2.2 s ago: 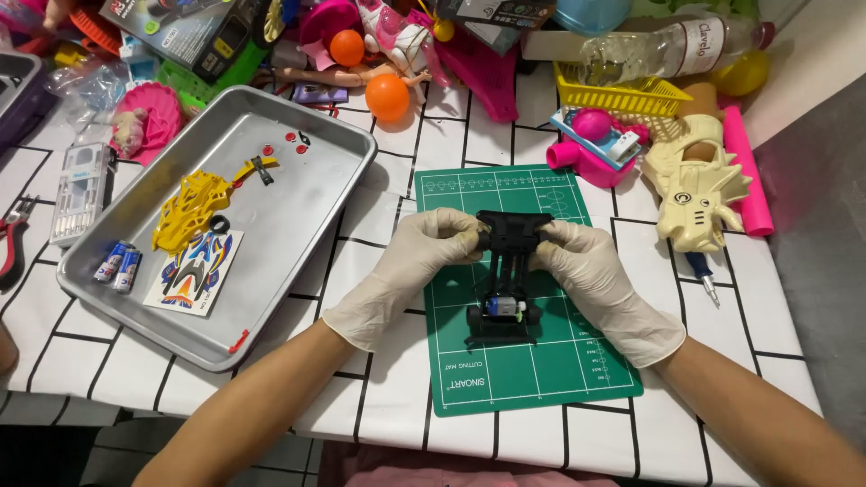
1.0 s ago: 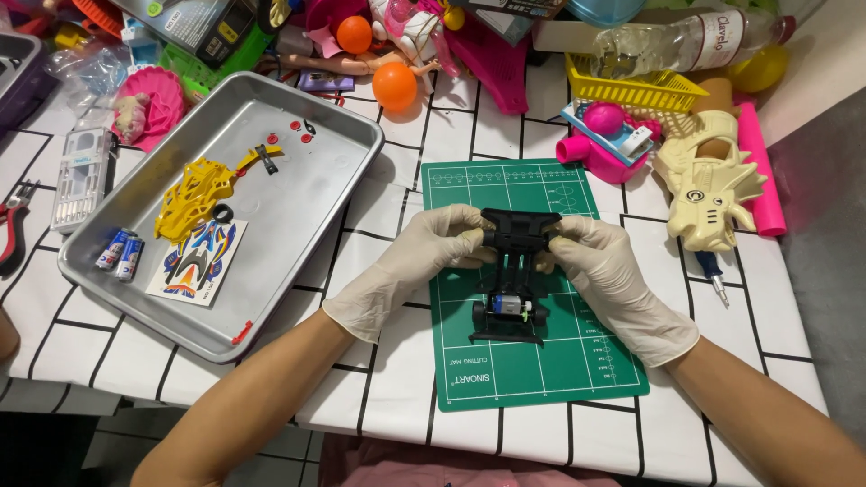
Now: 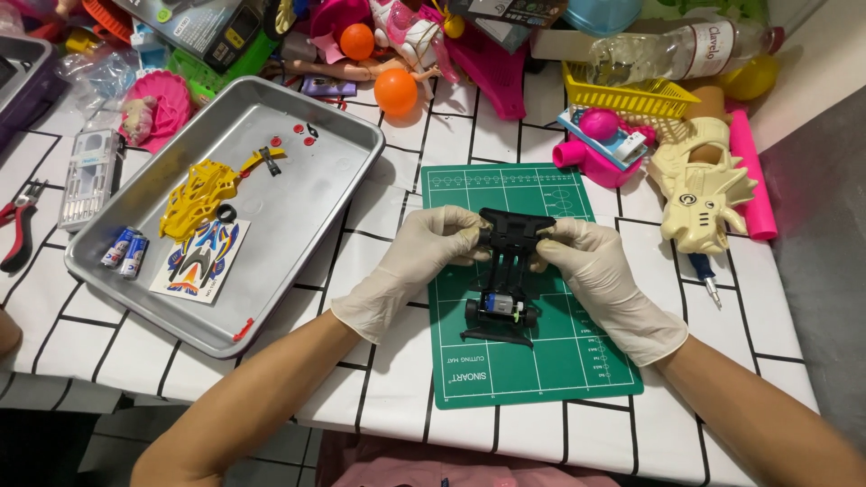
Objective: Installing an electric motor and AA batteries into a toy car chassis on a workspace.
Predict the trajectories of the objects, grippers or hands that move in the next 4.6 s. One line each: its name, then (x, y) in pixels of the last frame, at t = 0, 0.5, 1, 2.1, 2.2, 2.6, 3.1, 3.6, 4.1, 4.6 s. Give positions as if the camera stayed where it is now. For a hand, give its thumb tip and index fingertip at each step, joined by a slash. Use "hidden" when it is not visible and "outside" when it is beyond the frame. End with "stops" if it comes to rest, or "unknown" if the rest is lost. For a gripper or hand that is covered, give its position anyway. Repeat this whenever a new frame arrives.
black toy car chassis with motor: (507, 276) (503, 276) (504, 277) (507, 277) (506, 277) (519, 277) (549, 283) stops
small black tire: (226, 214) (226, 214) (226, 214) (226, 214) (226, 214) (226, 214) (226, 214) (226, 211) (233, 214) (454, 233)
left hand: (486, 231)/(487, 230) (492, 241)/(487, 226) (495, 249)/(487, 230) (488, 236)/(485, 238) (488, 240)/(484, 237) (500, 240)/(500, 231) (498, 261)/(490, 224) (210, 218)/(232, 190) (224, 225)/(240, 205) (457, 243)/(471, 210)
right hand: (535, 244)/(532, 235) (532, 246)/(527, 236) (529, 252)/(527, 243) (542, 246)/(537, 239) (539, 249)/(535, 240) (537, 254)/(534, 228) (544, 250)/(544, 221) (539, 249)/(550, 226) (538, 251)/(545, 228) (529, 245)/(533, 229)

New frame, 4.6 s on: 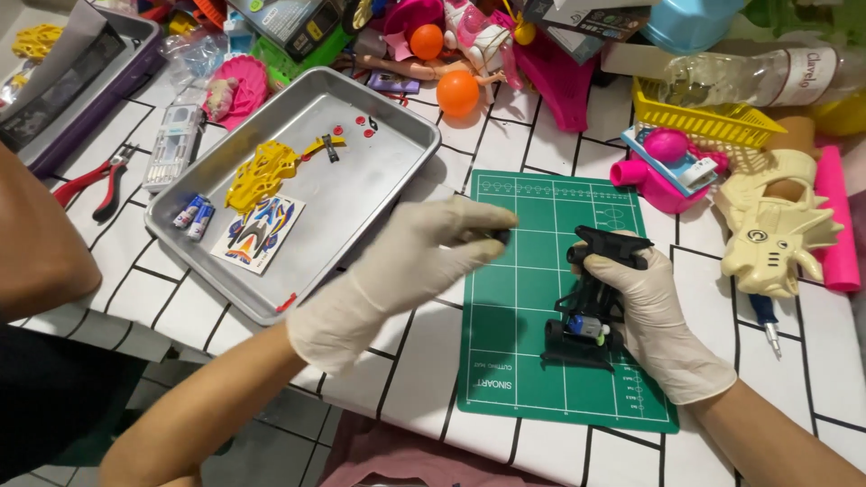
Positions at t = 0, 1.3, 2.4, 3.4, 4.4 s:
small black tire: (499, 237) (556, 250) stops
left hand: (502, 247)/(521, 215) (557, 253)/(550, 233) (553, 262)/(546, 245) (552, 271)/(550, 248) (558, 276)/(551, 238)
right hand: (574, 259)/(581, 243) (556, 255)/(572, 239) (550, 262)/(566, 247) stops

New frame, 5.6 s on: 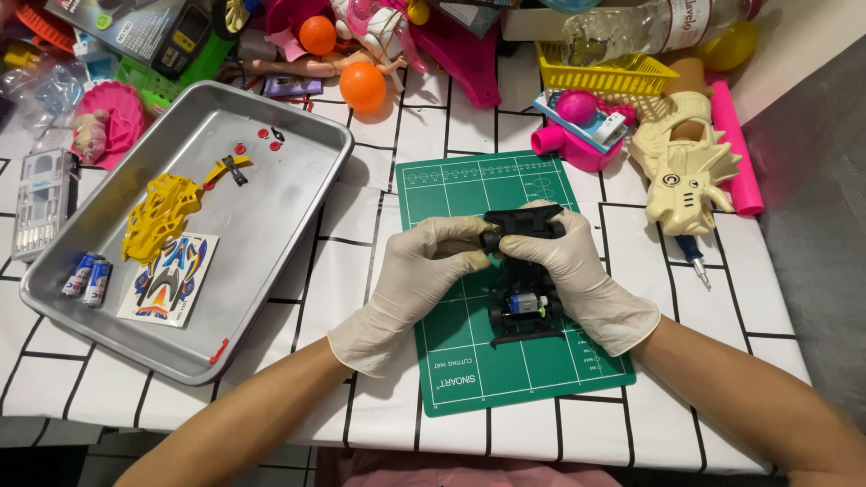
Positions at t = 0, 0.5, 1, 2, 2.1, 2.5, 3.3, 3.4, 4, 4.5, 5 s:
small black tire: (490, 241) (488, 244) (487, 245) (485, 248) (487, 247) (487, 258) (487, 254) (487, 255) (489, 249) stops
left hand: (498, 259)/(487, 224) (492, 261)/(479, 231) (490, 260)/(481, 233) (483, 253)/(478, 239) (482, 250)/(477, 238) (484, 257)/(482, 246) (491, 264)/(478, 246) (491, 266)/(476, 248) (492, 267)/(483, 240) (498, 269)/(485, 240) (500, 262)/(485, 235)
right hand: (497, 245)/(509, 225) (491, 248)/(503, 226) (490, 250)/(503, 229) (481, 256)/(494, 236) (484, 254)/(497, 233) (494, 263)/(504, 237) (487, 258)/(502, 235) (489, 258)/(502, 235) (494, 249)/(506, 230) stops

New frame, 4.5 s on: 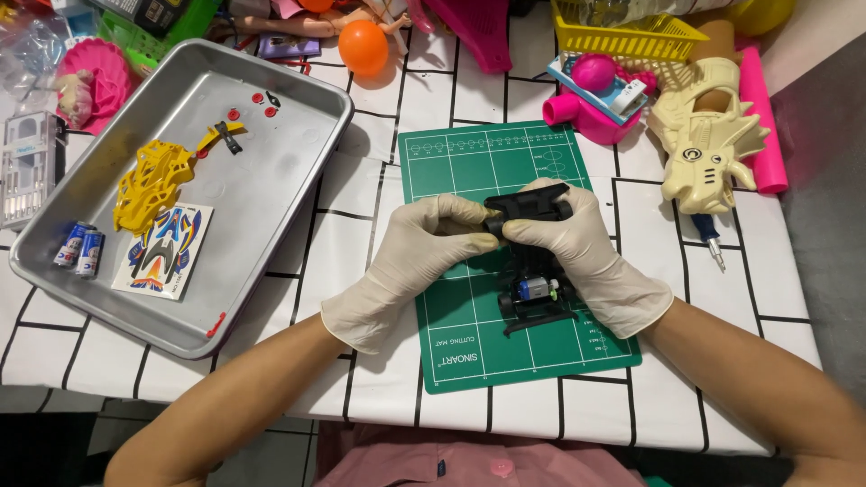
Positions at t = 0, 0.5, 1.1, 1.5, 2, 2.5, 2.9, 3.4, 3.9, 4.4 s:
left hand: (506, 248)/(493, 217) (508, 241)/(493, 211) (501, 238)/(492, 213) (498, 241)/(491, 214) (498, 243)/(490, 222) (494, 242)/(494, 222) (491, 237)/(493, 216) (508, 248)/(495, 220) (497, 234)/(488, 230) (492, 237)/(487, 223)

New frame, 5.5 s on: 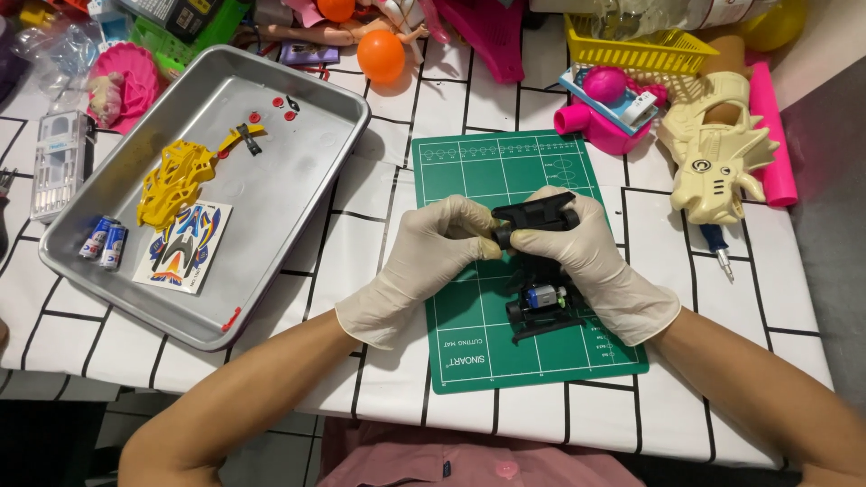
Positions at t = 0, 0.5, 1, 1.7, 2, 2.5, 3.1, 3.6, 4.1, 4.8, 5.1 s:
left hand: (512, 250)/(500, 224) (506, 247)/(496, 229) (501, 244)/(497, 229) (505, 235)/(494, 207) (502, 235)/(491, 208) (499, 239)/(488, 217) (499, 239)/(491, 218) (498, 234)/(492, 214) (502, 222)/(504, 216) (494, 222)/(496, 224) (492, 218)/(496, 221)
right hand: (507, 240)/(521, 221) (508, 236)/(523, 221) (503, 233)/(521, 215) (512, 222)/(522, 205) (512, 218)/(521, 205) (503, 228)/(517, 212) (501, 230)/(515, 222) (497, 225)/(512, 212) (514, 211)/(520, 191) (511, 214)/(515, 184) (512, 210)/(515, 182)

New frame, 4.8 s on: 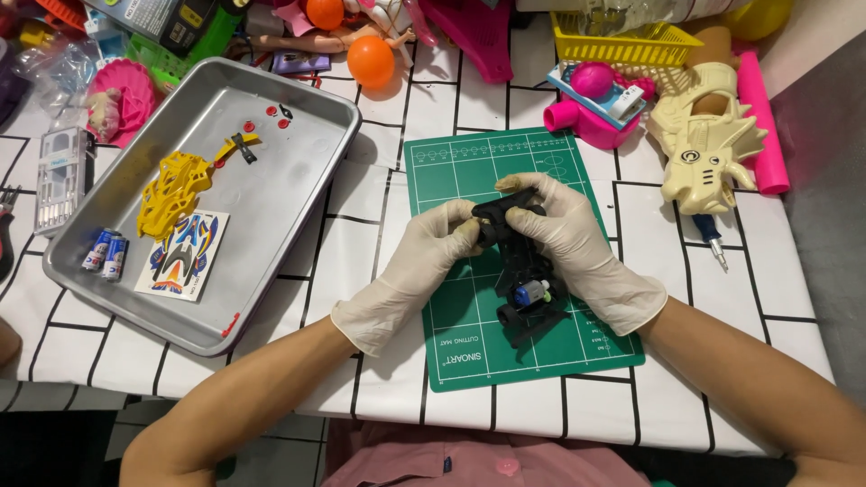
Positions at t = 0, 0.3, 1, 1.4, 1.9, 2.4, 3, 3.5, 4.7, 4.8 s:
black toy car chassis with motor: (521, 266) (522, 265) (493, 238) (492, 241) (486, 248) stops
small black tire: (484, 233) (485, 230) (467, 198) (462, 201) hidden hidden (455, 222) stops
pair of blue AA batteries: (106, 254) (106, 254) (106, 254) (106, 254) (106, 254) (106, 254) (117, 245) (126, 239) (209, 200) (321, 212)
left hand: (485, 220)/(487, 222) (483, 216)/(487, 219) (471, 201)/(471, 187) (473, 206)/(469, 196) (469, 213)/(455, 198) (465, 225)/(447, 204) (109, 234)/(109, 249) (126, 251)/(100, 251) (212, 214)/(226, 167) (341, 222)/(350, 184)
right hand: (501, 212)/(504, 182) (502, 207)/(504, 180) (520, 200)/(513, 180) (516, 200)/(518, 181) (513, 200)/(517, 165) (504, 221)/(504, 190) (510, 215)/(501, 194) (510, 215)/(499, 197) stops

